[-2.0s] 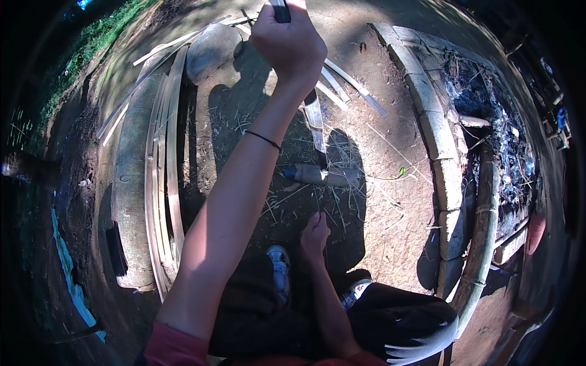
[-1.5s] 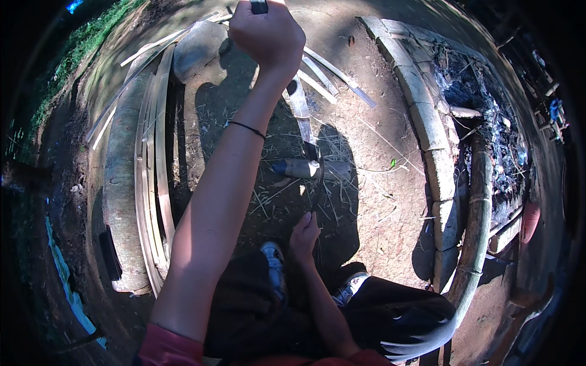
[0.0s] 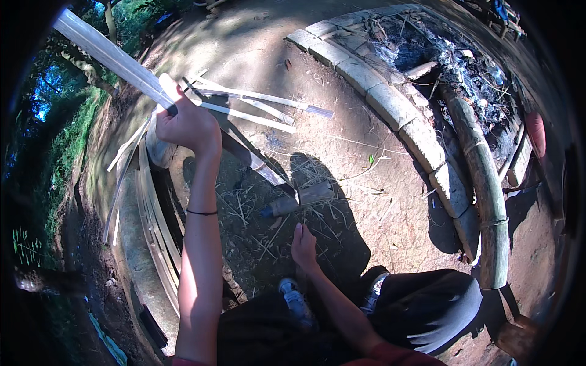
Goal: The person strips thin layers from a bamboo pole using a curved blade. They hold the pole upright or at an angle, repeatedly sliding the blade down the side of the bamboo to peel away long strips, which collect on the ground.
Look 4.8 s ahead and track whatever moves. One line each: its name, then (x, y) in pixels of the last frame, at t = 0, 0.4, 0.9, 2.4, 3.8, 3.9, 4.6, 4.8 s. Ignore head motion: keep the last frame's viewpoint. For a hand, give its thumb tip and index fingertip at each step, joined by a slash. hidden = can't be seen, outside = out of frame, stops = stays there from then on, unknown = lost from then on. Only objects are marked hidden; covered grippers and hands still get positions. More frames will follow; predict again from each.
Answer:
long split bamboo strip: (163, 97) (168, 91) (180, 94) (188, 52) (266, 15) (269, 16) (276, 9) (268, 17)
curved sickle with wooden handle: (301, 213) (307, 215) (331, 187) (366, 49) outside outside outside outside
left hand: (172, 84)/(187, 99) (173, 79)/(197, 94) (171, 72)/(197, 77) (188, 67)/(222, 58) (258, 60)/(276, 64) (260, 62)/(277, 63) (262, 55)/(279, 47) (249, 50)/(278, 43)
right hand: (297, 227)/(297, 234) (304, 225)/(303, 234) (327, 199)/(317, 216) (332, 61)/(338, 76) (267, 16)/(280, 22) (269, 16)/(281, 23) outside/(284, 0) outside

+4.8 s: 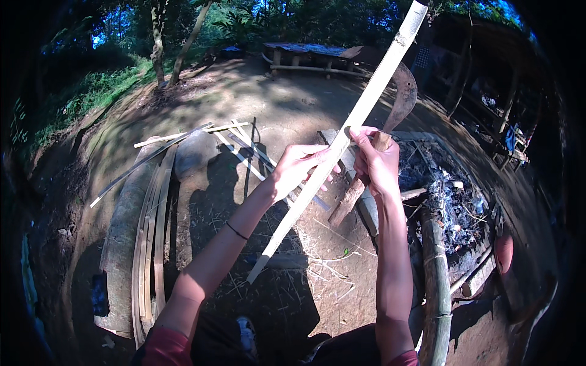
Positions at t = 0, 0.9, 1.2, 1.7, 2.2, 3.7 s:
long split bamboo strip: (342, 141) (340, 177) (290, 182) (203, 174) (222, 147) (247, 132)
curved sickle with wooden handle: (387, 130) (414, 166) (393, 184) (342, 229) (327, 242) (285, 218)
left hand: (327, 152)/(338, 154) (243, 241)/(263, 237) (177, 190)/(196, 172) (133, 135)/(145, 152) (185, 38)/(178, 68) outside/(238, 16)
right hand: (354, 131)/(354, 136) (419, 142)/(419, 150) (398, 162)/(399, 167) (353, 220)/(340, 226) (335, 243)/(313, 249) (266, 223)/(270, 219)

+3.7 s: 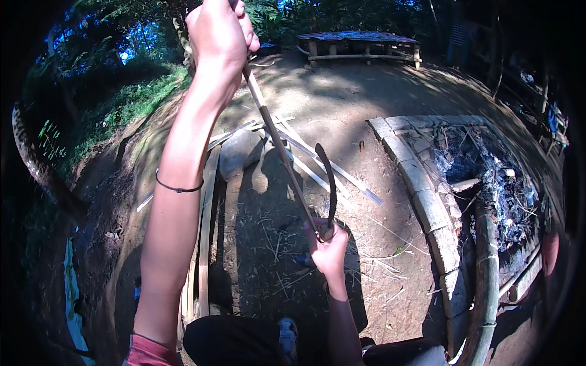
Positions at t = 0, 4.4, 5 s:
curved sickle with wooden handle: (330, 220) (318, 256) (317, 245)
right hand: (309, 225)/(314, 221) (312, 264)/(307, 270) (308, 255)/(308, 259)

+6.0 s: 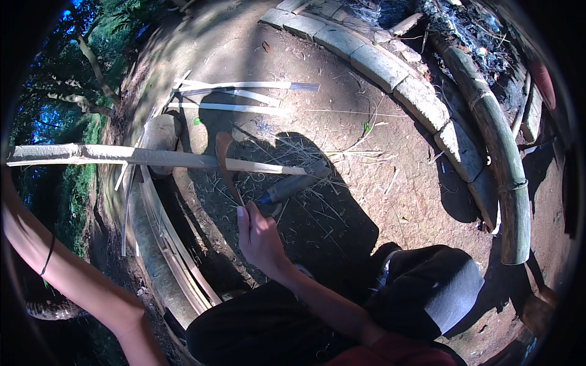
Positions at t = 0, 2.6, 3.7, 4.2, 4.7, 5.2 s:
long split bamboo strip: hidden (153, 126) (143, 119) (147, 136) (144, 130) (139, 122)
curved sickle with wooden handle: (237, 196) (247, 183) (285, 190) (282, 190) (295, 188) (297, 185)
right hand: (237, 213)/(244, 211) (251, 201)/(255, 216) (287, 199)/(287, 222) (285, 200)/(287, 218) (291, 199)/(293, 209) (289, 198)/(291, 208)

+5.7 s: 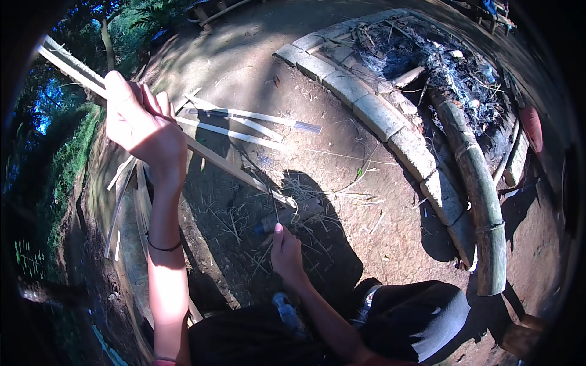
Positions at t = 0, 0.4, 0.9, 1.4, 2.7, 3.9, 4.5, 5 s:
long split bamboo strip: (188, 142) (184, 149) (180, 144) (178, 153) (181, 167) (184, 162) (195, 167) (193, 171)
curved sickle with wooden handle: (277, 215) (291, 223) (296, 230) (278, 231) (279, 233) (286, 233) (292, 238) (254, 227)
left hand: (112, 79)/(136, 99) (102, 86)/(131, 109) (108, 81)/(133, 105) (91, 90)/(120, 109) (82, 111)/(114, 117) (90, 101)/(119, 105) (100, 98)/(111, 101) (105, 115)/(101, 102)
right hand: (277, 226)/(274, 237) (290, 234)/(289, 242) (295, 240)/(295, 248) (272, 243)/(277, 253) (282, 243)/(283, 252) (288, 240)/(288, 251) (289, 245)/(290, 253) (260, 241)/(263, 251)

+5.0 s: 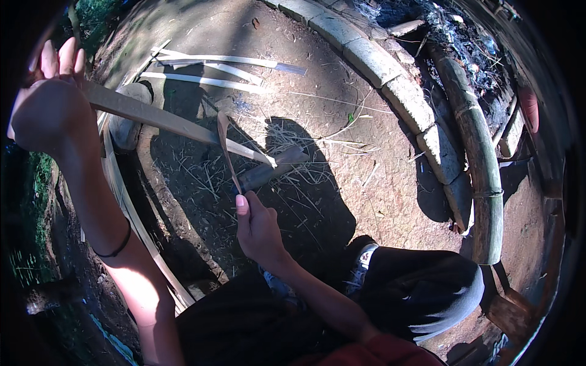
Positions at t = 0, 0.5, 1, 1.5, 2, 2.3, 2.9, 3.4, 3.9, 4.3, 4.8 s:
long split bamboo strip: (156, 117) (157, 117) (158, 116) (172, 103) (167, 118) (163, 112) (168, 125) (164, 120) (158, 119) (150, 132) (145, 134)
curved sickle with wooden handle: (235, 181) (244, 185) (239, 191) (281, 191) (259, 197) (279, 198) (252, 205) (293, 191) (282, 193) (255, 204) (243, 209)
right hand: (244, 198)/(248, 211) (252, 200)/(255, 209) (249, 207)/(253, 213) (280, 201)/(275, 222) (264, 209)/(266, 223) (279, 212)/(280, 225) (260, 220)/(263, 226) (293, 199)/(279, 223) (282, 212)/(282, 227) (261, 221)/(267, 231) (246, 226)/(256, 233)

